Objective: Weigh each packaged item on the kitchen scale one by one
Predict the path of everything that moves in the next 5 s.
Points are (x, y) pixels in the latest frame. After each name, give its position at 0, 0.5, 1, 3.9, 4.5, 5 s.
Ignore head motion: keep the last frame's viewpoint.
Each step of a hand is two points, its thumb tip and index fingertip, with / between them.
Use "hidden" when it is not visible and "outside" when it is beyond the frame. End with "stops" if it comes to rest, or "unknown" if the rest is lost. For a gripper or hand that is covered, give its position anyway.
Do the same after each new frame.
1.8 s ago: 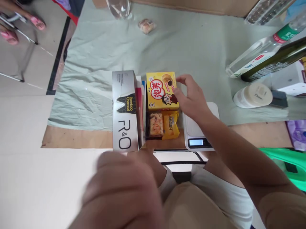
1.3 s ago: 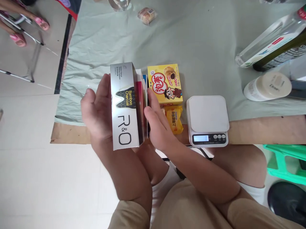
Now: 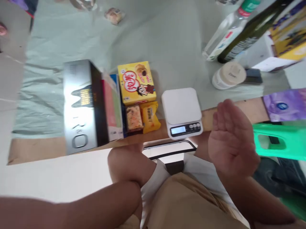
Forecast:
pink wooden glass box: hidden outside outside hidden (218, 98) (148, 47)
right hand: (248, 141)/(236, 110) (289, 131)/(297, 124) outside unknown

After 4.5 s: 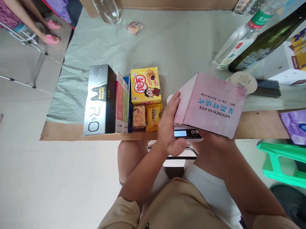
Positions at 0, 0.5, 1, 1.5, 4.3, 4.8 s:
pink wooden glass box: (209, 105) (156, 58) (137, 65) (134, 66) stops
left hand: (182, 146)/(180, 96) (151, 157)/(140, 104) (151, 150)/(151, 108) (174, 161)/(174, 117) (174, 134)/(172, 111) (169, 120)/(169, 130)

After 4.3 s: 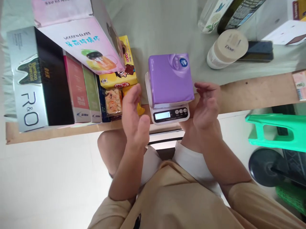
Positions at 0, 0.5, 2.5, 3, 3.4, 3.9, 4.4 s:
purple tissue pack: (171, 79) (171, 79) (165, 72) (151, 38) (146, 43) stops
left hand: (141, 118)/(139, 90) (138, 103)/(143, 114) (153, 131)/(151, 86) (134, 125)/(149, 98) (128, 128)/(156, 102) (221, 122)/(230, 124) outside

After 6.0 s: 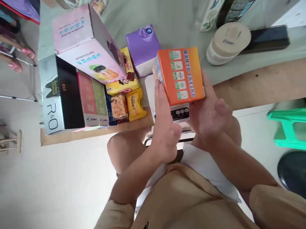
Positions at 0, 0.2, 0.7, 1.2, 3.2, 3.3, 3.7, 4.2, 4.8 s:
orange soap pack: (180, 75) (165, 76) (163, 78) (163, 78) hidden (137, 30) stops

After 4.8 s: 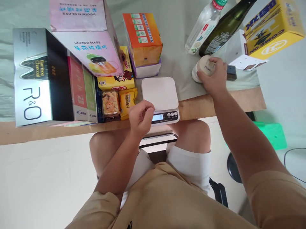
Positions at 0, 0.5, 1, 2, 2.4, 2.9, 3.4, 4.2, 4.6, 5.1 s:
cream Dove jar: (204, 69) (202, 89) (204, 103) (165, 88) (165, 88) (165, 88) (164, 90) (163, 91) (162, 91) (169, 87)
left hand: (152, 107)/(154, 115) (164, 113)/(165, 115) (212, 117)/(199, 96) (145, 92)/(143, 83) (135, 102)/(133, 113) (139, 103)/(145, 107) (140, 104)/(144, 113) (127, 108)/(138, 116) (125, 107)/(138, 115) (111, 116)/(128, 122)
right hand: (196, 72)/(206, 61) (194, 95)/(204, 82) (195, 108)/(206, 96) (180, 97)/(181, 78) (198, 99)/(192, 86) (185, 100)/(190, 77) (156, 104)/(166, 76) (154, 104)/(161, 79) (154, 105)/(159, 78) (160, 100)/(167, 71)

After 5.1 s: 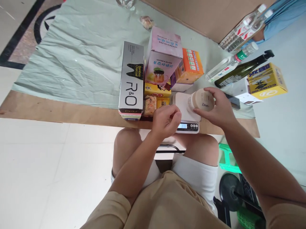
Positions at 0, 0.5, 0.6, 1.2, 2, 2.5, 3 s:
cream Dove jar: (202, 101) (207, 72) (205, 70) (197, 71) stops
yellow carton with blue lettering: (267, 81) (267, 81) (267, 81) (267, 81) hidden hidden (260, 93)
left hand: (182, 111)/(177, 120) (190, 110)/(183, 119) (192, 110)/(184, 119) (193, 113)/(187, 121) unknown
right hand: (193, 110)/(203, 89) (197, 79)/(208, 67) (193, 79)/(203, 65) (208, 94)/(216, 83) unknown

